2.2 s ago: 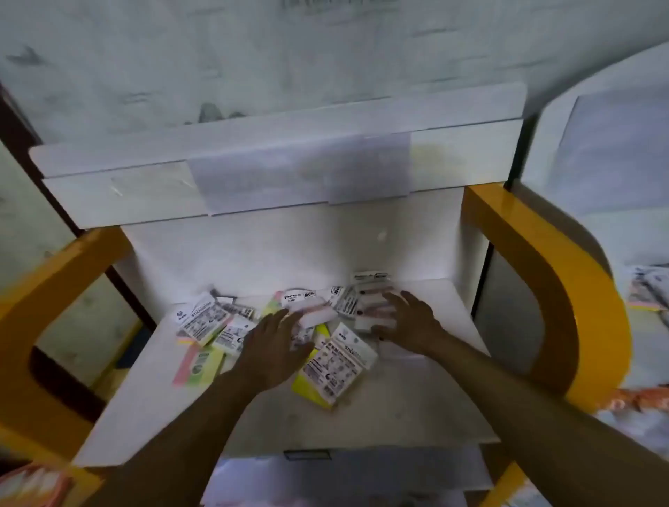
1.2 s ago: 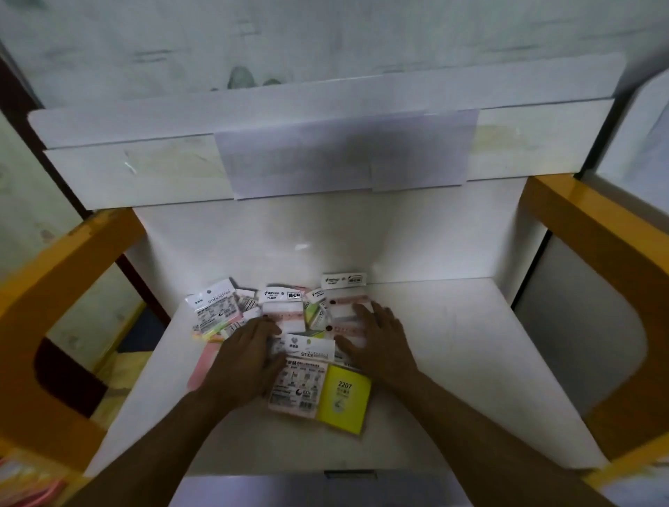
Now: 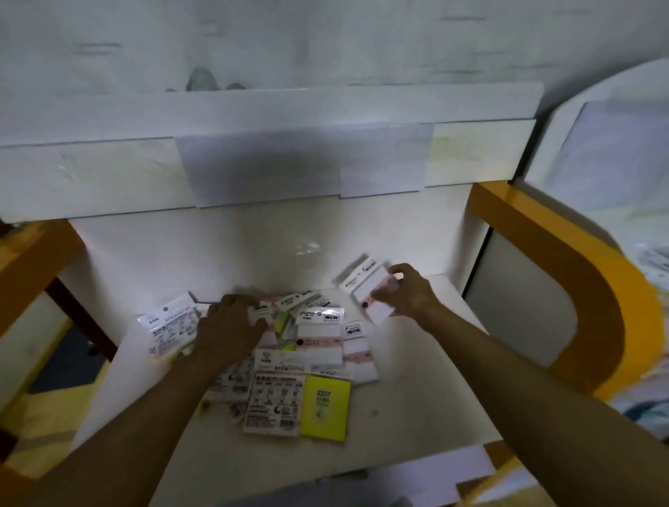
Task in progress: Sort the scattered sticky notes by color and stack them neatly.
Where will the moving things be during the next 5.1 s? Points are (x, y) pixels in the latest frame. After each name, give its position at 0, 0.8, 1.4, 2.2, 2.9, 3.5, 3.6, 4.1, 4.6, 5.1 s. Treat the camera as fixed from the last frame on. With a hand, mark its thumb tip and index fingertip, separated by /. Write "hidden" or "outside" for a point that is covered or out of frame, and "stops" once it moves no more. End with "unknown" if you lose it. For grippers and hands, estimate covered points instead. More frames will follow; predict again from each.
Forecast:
white sticky note pack with pink band: (373, 290) (438, 294) (460, 301) (460, 301) (460, 301) hidden hidden hidden hidden hidden
white sticky note pack with pink band: (320, 336) (337, 333) (337, 307) (340, 307) (396, 280) (423, 295) (423, 296) (432, 293) stops
yellow sticky note pack: (276, 395) (276, 395) (276, 395) (288, 389) (308, 297) (316, 316) (320, 315) (348, 303) (374, 294) (371, 302)
left hand: (265, 319)/(256, 303) (334, 337)/(306, 308) (322, 302)/(315, 302) (307, 413)/(258, 351) (307, 295)/(311, 287) (307, 300)/(314, 301) (308, 304)/(317, 301) (325, 308)/(329, 290) (242, 330)/(257, 319) (228, 337)/(227, 345)
right hand: (372, 295)/(386, 274) (422, 300)/(439, 291) (341, 310)/(337, 303) (342, 304)/(342, 300) (403, 274)/(401, 269) (438, 292)/(439, 285) (430, 281)/(428, 273) (347, 294)/(350, 285) (373, 287)/(381, 270) (369, 292)/(379, 261)

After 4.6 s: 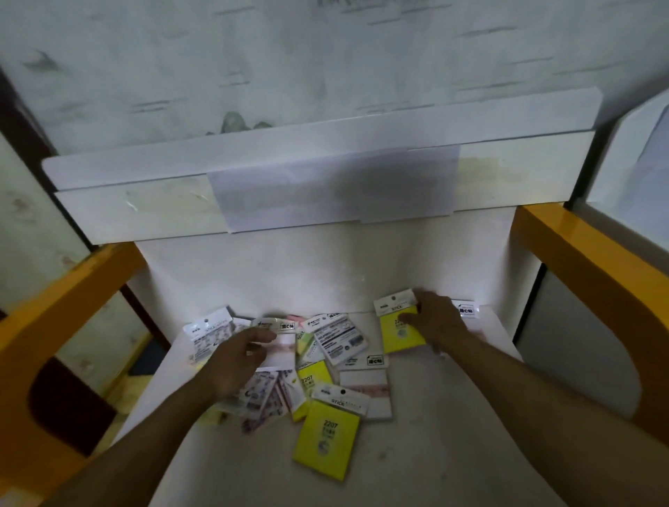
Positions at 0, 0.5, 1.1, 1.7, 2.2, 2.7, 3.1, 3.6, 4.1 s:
white sticky note pack with pink band: (278, 346) (272, 346) (285, 341) (323, 331) (351, 347) (387, 327) (452, 321) (465, 328) (474, 328)
pink, green and yellow striped sticky note pack: (251, 392) (251, 392) (251, 392) (251, 392) (257, 380) (307, 324) (334, 337) (337, 360) (401, 364)
left hand: (260, 349)/(275, 339) (248, 354)/(246, 362) (281, 347)/(272, 331) (276, 350)/(268, 348) (282, 394)/(243, 347) (286, 312)/(314, 312) (321, 316)/(334, 321) (320, 344)/(328, 333) (381, 352)/(389, 336)
right hand: (399, 316)/(410, 298) (394, 320)/(408, 288) (343, 354)/(341, 345) (320, 328)/(323, 319) (353, 345)/(350, 336) (389, 322)/(385, 315) (456, 311)/(463, 306) (472, 321)/(498, 323) (404, 351)/(410, 336)

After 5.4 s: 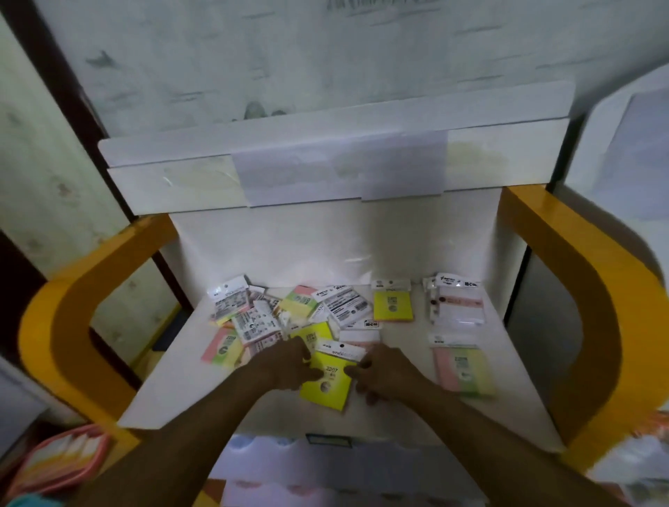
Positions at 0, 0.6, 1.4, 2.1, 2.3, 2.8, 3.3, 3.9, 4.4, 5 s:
yellow sticky note pack: (330, 377) (342, 327) (350, 313) (387, 285) (389, 291) stops
yellow sticky note pack: (263, 347) (263, 347) (263, 347) (263, 347) (263, 347) (263, 347) (263, 347) (263, 347) (273, 359) (272, 358)
pink, green and yellow striped sticky note pack: (255, 322) (255, 322) (255, 310) (291, 284) (292, 297) (312, 294) (415, 318) (469, 361) (465, 354) (465, 354)
left hand: (325, 373)/(304, 366) (301, 330)/(301, 326) (269, 330)/(268, 304) (288, 287)/(287, 276) (287, 298)/(291, 288) (311, 300)/(310, 286) (366, 308)/(370, 295) (308, 320)/(318, 317) (295, 342)/(284, 320) (291, 340)/(278, 348)
right hand: (344, 367)/(357, 386) (340, 322)/(347, 312) (352, 309)/(353, 301) (387, 286)/(398, 273) (390, 292)/(407, 273) (364, 283)/(369, 285) (415, 308)/(423, 306) (473, 346)/(486, 335) (367, 347)/(375, 327) (343, 360)/(374, 332)

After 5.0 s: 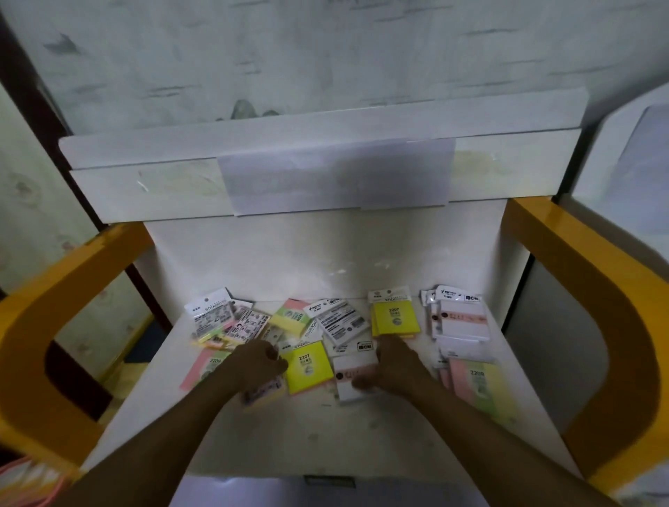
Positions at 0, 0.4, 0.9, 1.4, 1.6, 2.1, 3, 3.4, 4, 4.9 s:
white sticky note pack with pink band: (356, 371) (359, 378) (365, 377) (354, 326) (360, 333) (424, 301) (463, 301) stops
yellow sticky note pack: (264, 388) (270, 366) (265, 349) (301, 341) (322, 346) (354, 322) (360, 305) (392, 289) (388, 309) (390, 311)
left hand: (284, 363)/(270, 373) (281, 342)/(273, 346) (257, 323)/(264, 327) (285, 313)/(297, 325) (309, 308)/(327, 325) (349, 321)/(355, 310) (356, 306)/(361, 290) (332, 304)/(336, 297) (234, 329)/(242, 325) (225, 369)/(211, 356)
right hand: (343, 386)/(374, 350) (360, 393)/(378, 357) (373, 395)/(371, 365) (361, 334)/(363, 315) (367, 340)/(370, 322) (428, 308)/(437, 293) (399, 292)/(408, 289) (388, 292)/(402, 273) (390, 309)/(401, 281) (303, 357)/(315, 333)

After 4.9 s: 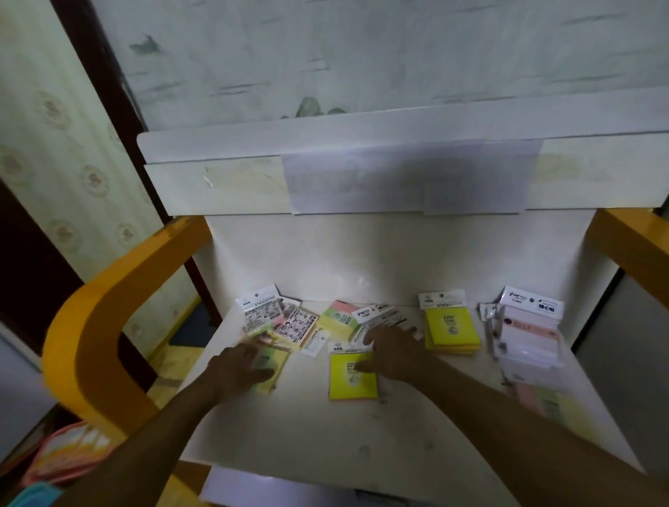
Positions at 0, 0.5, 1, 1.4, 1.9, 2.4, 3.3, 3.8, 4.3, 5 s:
white sticky note pack with blue band: (389, 322) (389, 322) (389, 322) (389, 322) (389, 322) (389, 322) (389, 322) (374, 326) (375, 321) (434, 305)
yellow sticky note pack: (352, 372) (347, 374) (377, 335) (454, 308) (448, 323) (450, 322) stops
pink, green and yellow striped sticky note pack: (267, 365) (271, 367) (309, 340) (350, 338) (358, 347) (454, 351) (542, 413) stops
pink, green and yellow striped sticky note pack: (340, 319) (340, 319) (340, 319) (340, 319) (340, 319) (340, 319) (340, 319) (340, 319) (343, 328) (353, 320)
left hand: (274, 368)/(260, 352) (277, 374)/(270, 347) (306, 325)/(313, 315) (343, 328)/(349, 317) (353, 337)/(356, 322) (440, 340)/(446, 326) (340, 350)/(348, 340) (307, 337)/(316, 333) (334, 325)/(354, 306) (352, 333)/(355, 288)
right hand: (353, 364)/(365, 340) (336, 390)/(367, 353) (372, 348)/(379, 315) (453, 305)/(465, 278) (455, 317)/(464, 299) (466, 328)/(466, 326) (519, 345)/(517, 331) (371, 346)/(386, 316) (394, 314)/(387, 326) (456, 300)/(443, 298)

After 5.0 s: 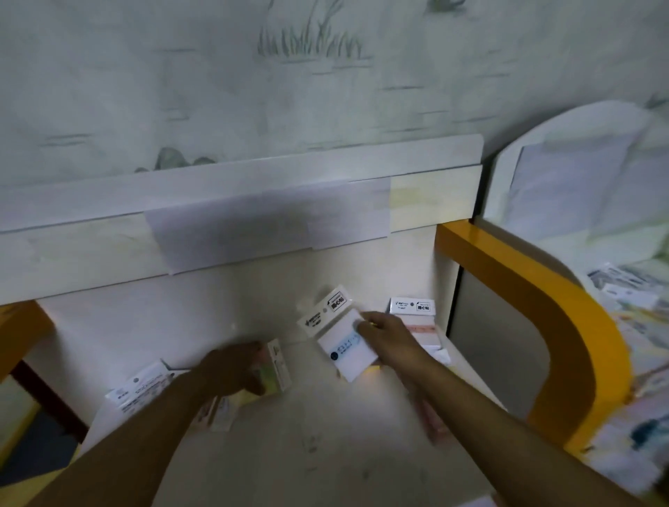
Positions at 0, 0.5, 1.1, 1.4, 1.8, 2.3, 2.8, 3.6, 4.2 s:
white sticky note pack with blue band: (341, 335) (419, 312) (418, 318) stops
yellow sticky note pack: (214, 412) (214, 412) (214, 412) (214, 412) (214, 412) (214, 412) (214, 412) (214, 412) (194, 402)
pink, green and yellow striped sticky note pack: (266, 372) (308, 358) (373, 347) (413, 361) (449, 374) (450, 386) (432, 384) stops
pink, green and yellow striped sticky note pack: (141, 389) (141, 389) (141, 389) (141, 389) (141, 389) (141, 389) (154, 397) (159, 391) (127, 389)
left hand: (266, 386)/(259, 336) (309, 338)/(307, 337) (361, 341)/(360, 322) (387, 354)/(381, 343) (341, 377)/(348, 373) (259, 389)/(265, 375) (160, 433)/(137, 413) (186, 401)/(141, 392) (122, 402)/(117, 397)
right hand: (358, 324)/(347, 324) (428, 309)/(425, 313) (379, 326)/(383, 330) (402, 353)/(408, 349) (440, 360)/(444, 359) (438, 370)/(451, 342) (352, 348)/(357, 336) (234, 396)/(244, 374) (221, 381)/(207, 374)

